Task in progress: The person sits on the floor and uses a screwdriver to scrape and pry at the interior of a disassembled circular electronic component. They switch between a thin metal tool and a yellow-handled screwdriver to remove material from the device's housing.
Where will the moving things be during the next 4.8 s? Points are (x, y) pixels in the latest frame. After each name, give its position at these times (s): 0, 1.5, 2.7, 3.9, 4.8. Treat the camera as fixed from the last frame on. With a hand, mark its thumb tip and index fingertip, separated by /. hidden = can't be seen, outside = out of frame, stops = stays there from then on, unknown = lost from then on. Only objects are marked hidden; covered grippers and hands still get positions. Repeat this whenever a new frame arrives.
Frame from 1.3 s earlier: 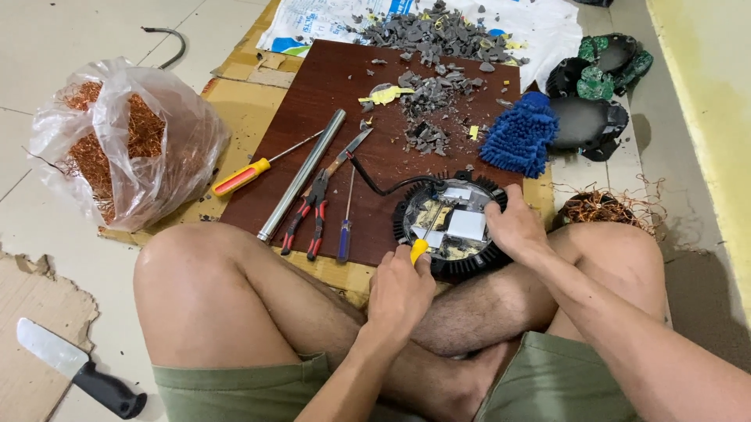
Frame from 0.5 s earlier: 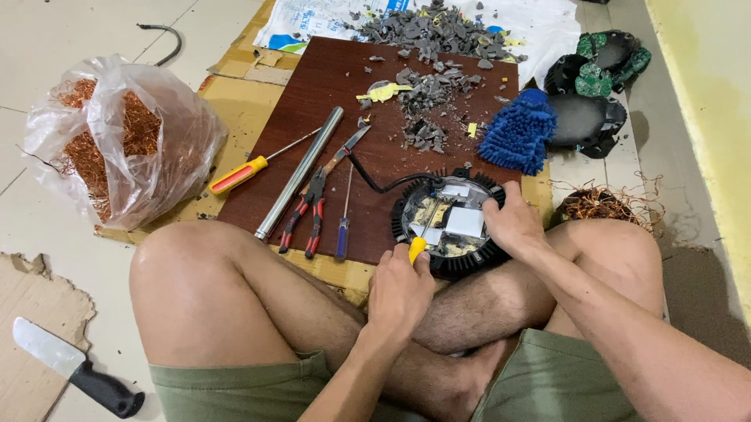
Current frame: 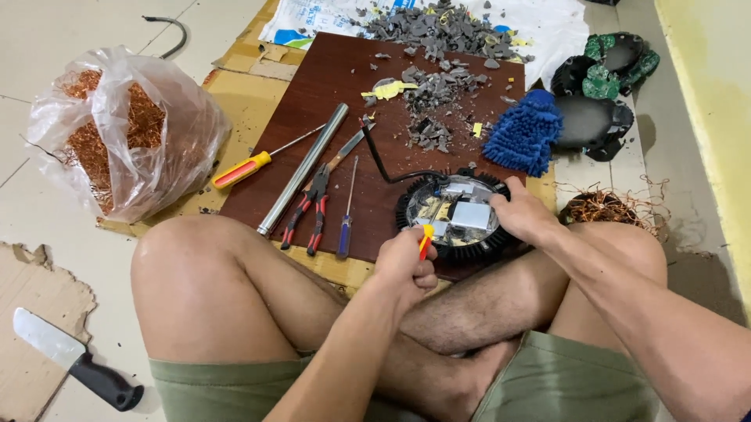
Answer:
left hand: (416, 229)/(425, 241) (426, 252)/(405, 249) (430, 254)/(405, 246) (439, 253)/(408, 239) (420, 231)/(429, 243)

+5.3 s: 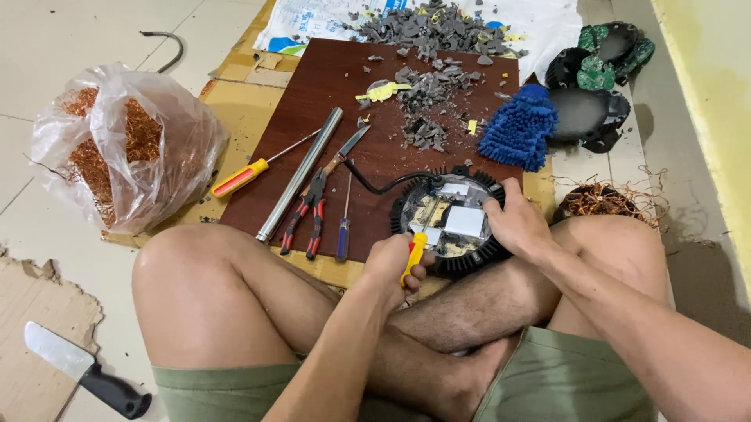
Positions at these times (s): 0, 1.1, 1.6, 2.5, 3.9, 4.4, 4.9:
left hand: (411, 235)/(415, 250) (419, 241)/(408, 253) (414, 238)/(406, 251) (415, 248)/(400, 251) (413, 252)/(403, 246) (414, 254)/(405, 248) (415, 254)/(408, 250)

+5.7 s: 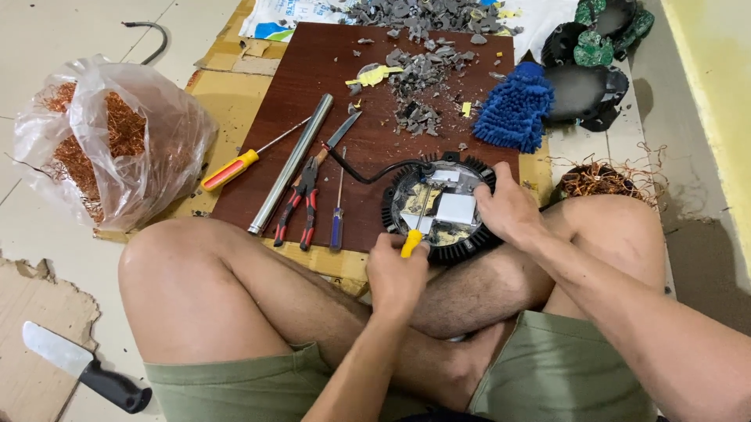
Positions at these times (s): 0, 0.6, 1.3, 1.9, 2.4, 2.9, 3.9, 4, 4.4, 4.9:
left hand: (423, 249)/(406, 245) (415, 237)/(403, 250) (397, 241)/(402, 261) (387, 227)/(401, 245) (387, 228)/(396, 248) (389, 226)/(405, 241) (396, 236)/(404, 264) (397, 236)/(402, 255) (394, 234)/(406, 255) (411, 236)/(401, 255)

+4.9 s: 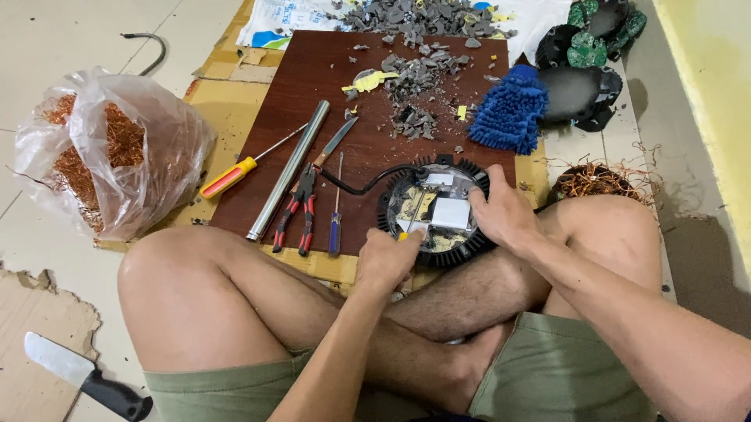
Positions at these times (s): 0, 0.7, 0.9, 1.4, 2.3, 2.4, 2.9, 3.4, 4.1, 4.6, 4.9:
yellow and red handled screwdriver: (404, 237) (406, 231) (403, 239) (401, 237) (400, 237) (403, 229) (405, 244) (401, 246) (390, 251) (415, 214) (416, 214)
left hand: (411, 238)/(401, 258) (404, 238)/(407, 259) (414, 248)/(391, 250) (411, 243)/(397, 252) (411, 241)/(390, 252) (401, 237)/(390, 256) (405, 238)/(400, 258) (400, 234)/(399, 254) (408, 233)/(409, 244) (428, 202)/(432, 209) (429, 198)/(432, 204)

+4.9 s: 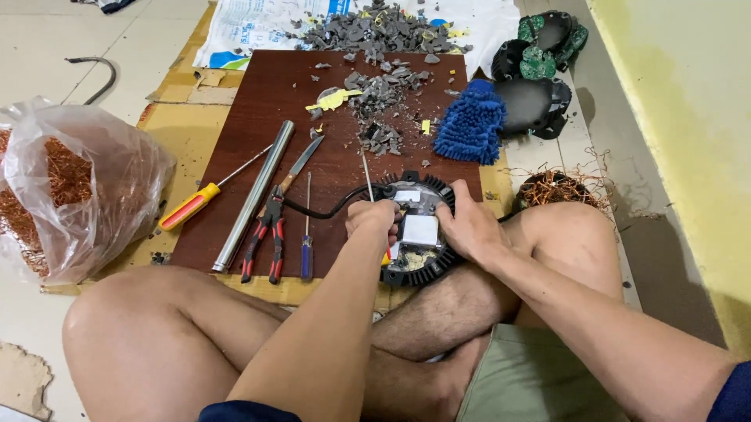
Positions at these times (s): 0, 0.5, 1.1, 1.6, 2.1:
yellow and red handled screwdriver: (380, 229) (380, 241) (369, 272) (363, 265) (361, 270)
round black finned electronic housing: (411, 227) (411, 229) (395, 233) stops
left hand: (393, 212)/(396, 218) (395, 215)/(394, 231) (394, 242)/(388, 248) (367, 274)/(366, 255) (367, 279)/(364, 259)
right hand: (437, 207)/(445, 196) (430, 211)/(439, 178) (425, 222)/(423, 222) (568, 176)/(580, 175) (578, 175)/(583, 178)

